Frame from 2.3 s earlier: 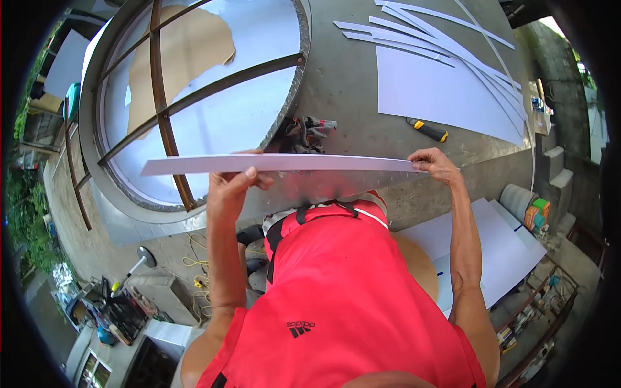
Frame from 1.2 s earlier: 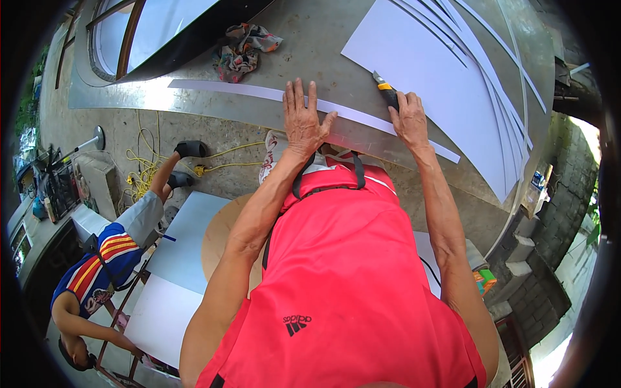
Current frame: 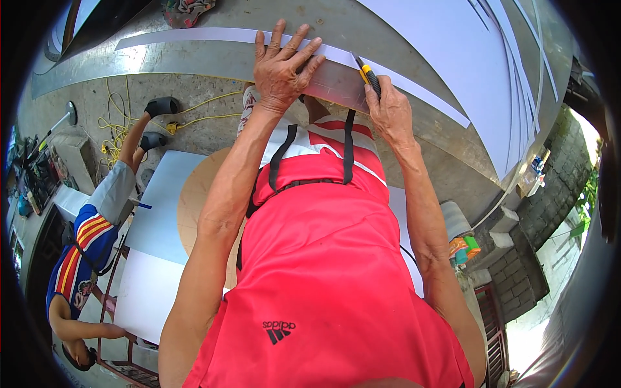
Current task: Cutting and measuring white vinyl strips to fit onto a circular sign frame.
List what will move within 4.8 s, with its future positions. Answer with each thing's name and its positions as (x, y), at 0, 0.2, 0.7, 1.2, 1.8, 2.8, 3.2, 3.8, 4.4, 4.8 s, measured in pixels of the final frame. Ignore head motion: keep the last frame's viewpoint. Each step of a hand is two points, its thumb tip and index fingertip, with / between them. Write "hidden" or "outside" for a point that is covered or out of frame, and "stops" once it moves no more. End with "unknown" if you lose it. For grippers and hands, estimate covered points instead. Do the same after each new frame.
long white vinyl strip with angled tip: (325, 51) (325, 52) (318, 48) (307, 47) (307, 46) (312, 45) (313, 45) (314, 45) (225, 50) hidden
yellow and black utility knife: (370, 78) (369, 79) (370, 76) (369, 79) (372, 92) (371, 72) (370, 73) (372, 85) (421, 93) (421, 93)
left hand: (321, 58)/(320, 41) (322, 59)/(319, 42) (352, 59)/(326, 19) (349, 60)/(318, 19) (347, 62)/(315, 20) (345, 54)/(313, 15) unknown
right hand: (369, 88)/(377, 88) (369, 88)/(377, 89) (369, 91)/(380, 90) (370, 94)/(380, 93) (372, 106)/(382, 104) (370, 83)/(381, 84) (370, 83)/(382, 86) (371, 97)/(382, 98) (346, 79)/(339, 67) (344, 14)/(327, 11)

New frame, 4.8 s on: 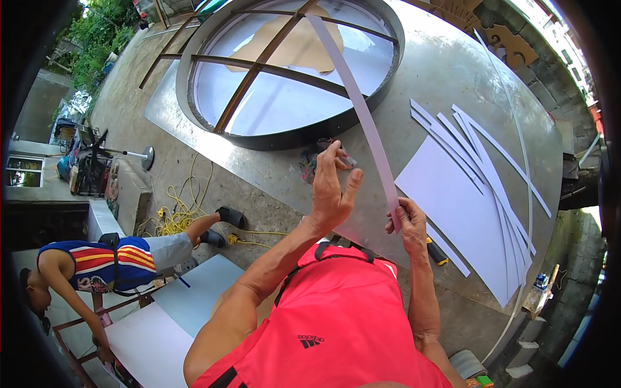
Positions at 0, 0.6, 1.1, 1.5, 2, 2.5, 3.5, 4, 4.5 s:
long white vinyl strip with angled tip: (363, 112) (320, 72) (336, 53) (337, 46) (367, 76) (364, 73) (373, 70) (381, 76) (374, 79)
left hand: (360, 173)/(343, 148) (328, 73)/(330, 80) (341, 56)/(344, 57) (342, 49)/(344, 50) (371, 84)/(374, 86) (367, 88)/(370, 87) (368, 89)/(371, 89) (376, 89)/(381, 87) (370, 98)/(367, 98)
right hand: (398, 206)/(391, 203) (348, 107)/(349, 105) (360, 96)/(362, 92) (361, 96)/(364, 96) (381, 90)/(381, 93) (381, 86)/(381, 87) (384, 37)/(397, 42) (399, 37)/(407, 36) (399, 35)/(402, 36)

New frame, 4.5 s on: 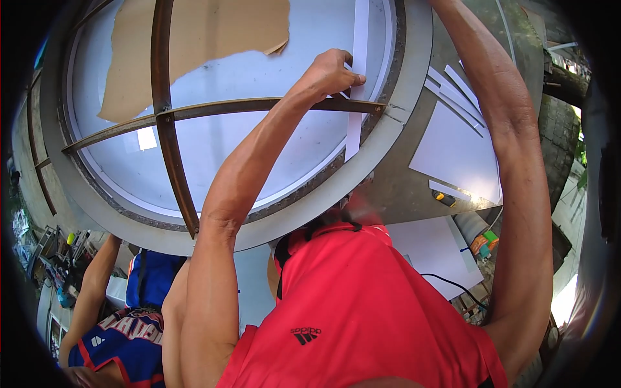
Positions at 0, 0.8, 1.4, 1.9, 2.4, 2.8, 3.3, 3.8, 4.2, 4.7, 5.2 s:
long white vinyl strip with angled tip: (360, 44) (360, 37) (365, 40) (365, 40) (365, 40) (365, 40) (364, 41) (303, 143) (343, 245) (376, 275) (484, 146)
left hand: (363, 81)/(348, 67) (357, 90)/(348, 84) (338, 68)/(325, 51) (369, 213)/(365, 205) (372, 205)/(368, 195) (302, 113)/(289, 103) (339, 105)/(332, 99) (237, 198)/(232, 192) (284, 281)/(283, 277) (378, 260)/(375, 258) (455, 192)/(455, 183)
right hand: outside (416, 64)/(420, 48) (413, 183)/(420, 171) (394, 205)/(393, 200) (388, 201)/(389, 197) (387, 202)/(387, 197) (390, 200)/(390, 196) (390, 209)/(389, 202) (393, 214)/(388, 208) (381, 243)/(369, 219) (467, 169)/(469, 162)

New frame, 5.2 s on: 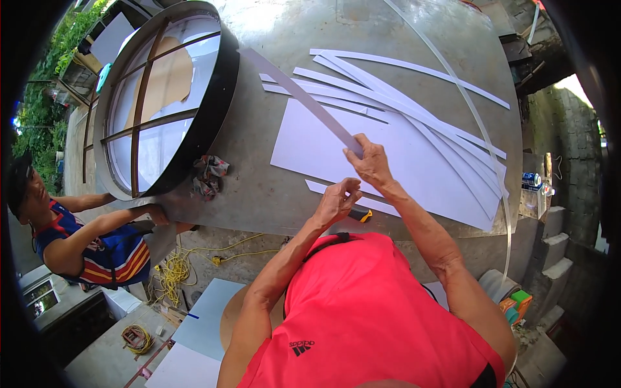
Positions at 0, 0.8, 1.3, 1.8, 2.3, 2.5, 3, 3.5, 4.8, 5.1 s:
long white vinyl strip with angled tip: (303, 97) (369, 110) (327, 176) (319, 185) (318, 189) (317, 190) (315, 187) (316, 190) (317, 226) (308, 223)
long white vinyl strip with square end: (403, 106) (380, 108) (342, 167) (333, 181) (326, 187) (325, 187) (324, 184) (325, 186) (327, 224) (321, 219)
left hand: (359, 194)/(358, 183) (329, 146)/(323, 142) (267, 157)/(274, 147) (262, 168)/(273, 164) (268, 168)/(273, 166) (270, 167)/(273, 164) (259, 170)/(269, 160) (261, 170)/(271, 163) (217, 203)/(222, 199) (217, 201)/(223, 197)
right hand: (346, 151)/(354, 145) (402, 135)/(408, 123) (373, 186)/(376, 173) (354, 192)/(355, 179) (352, 201)/(352, 187) (353, 201)/(350, 187) (353, 199)/(351, 185) (354, 200)/(351, 186) (366, 238)/(368, 223) (357, 235)/(358, 221)

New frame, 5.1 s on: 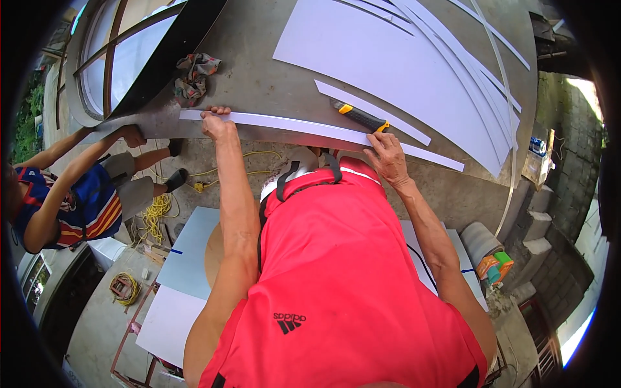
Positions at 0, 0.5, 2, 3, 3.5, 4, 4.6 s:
long white vinyl strip with angled tip: (315, 129) (303, 123) (321, 131) (311, 128) (311, 125) (301, 126) (274, 123)
yellow and black utility knife: (361, 116) (361, 116) (361, 116) (361, 116) (361, 116) (354, 107) (201, 99)
long white vinyl strip with square end: (325, 130) (312, 124) (331, 133) (320, 130) (321, 127) (310, 128) (281, 125)
left hand: (201, 112)/(208, 107) (205, 110)/(212, 107) (257, 122)/(225, 120) (298, 127)/(246, 116) (300, 126)/(247, 120) (301, 125)/(247, 120) (276, 124)/(249, 117)
right hand: (367, 152)/(370, 135) (370, 143)/(370, 132) (376, 146)/(375, 136) (380, 144)/(380, 135) (383, 143)/(383, 133) (369, 112)/(357, 98) (213, 107)/(213, 95)

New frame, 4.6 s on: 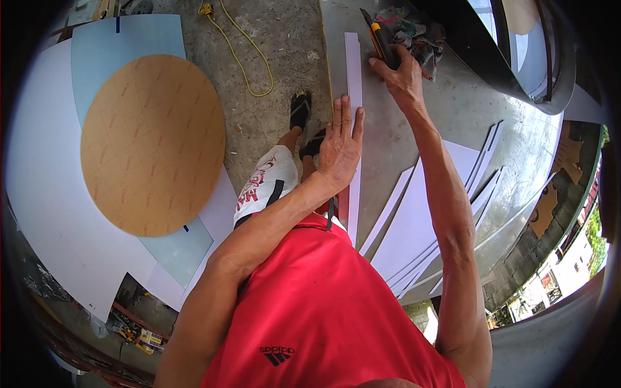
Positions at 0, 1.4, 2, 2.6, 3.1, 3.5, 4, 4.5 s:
yellow and black utility knife: (381, 43) (364, 37) (369, 38) (369, 47) (366, 45) (368, 52) (392, 84) (369, 46)
left hand: (353, 139)/(360, 109) (351, 161)/(357, 108) (354, 50)/(325, 50) (353, 53)/(324, 50) (349, 51)/(315, 38) stops
right hand: (372, 62)/(383, 54) (353, 56)/(373, 45) (357, 55)/(374, 45) (375, 59)/(386, 58) (373, 58)/(383, 57) (377, 65)/(385, 63) (394, 98)/(403, 98) (375, 56)/(385, 56)

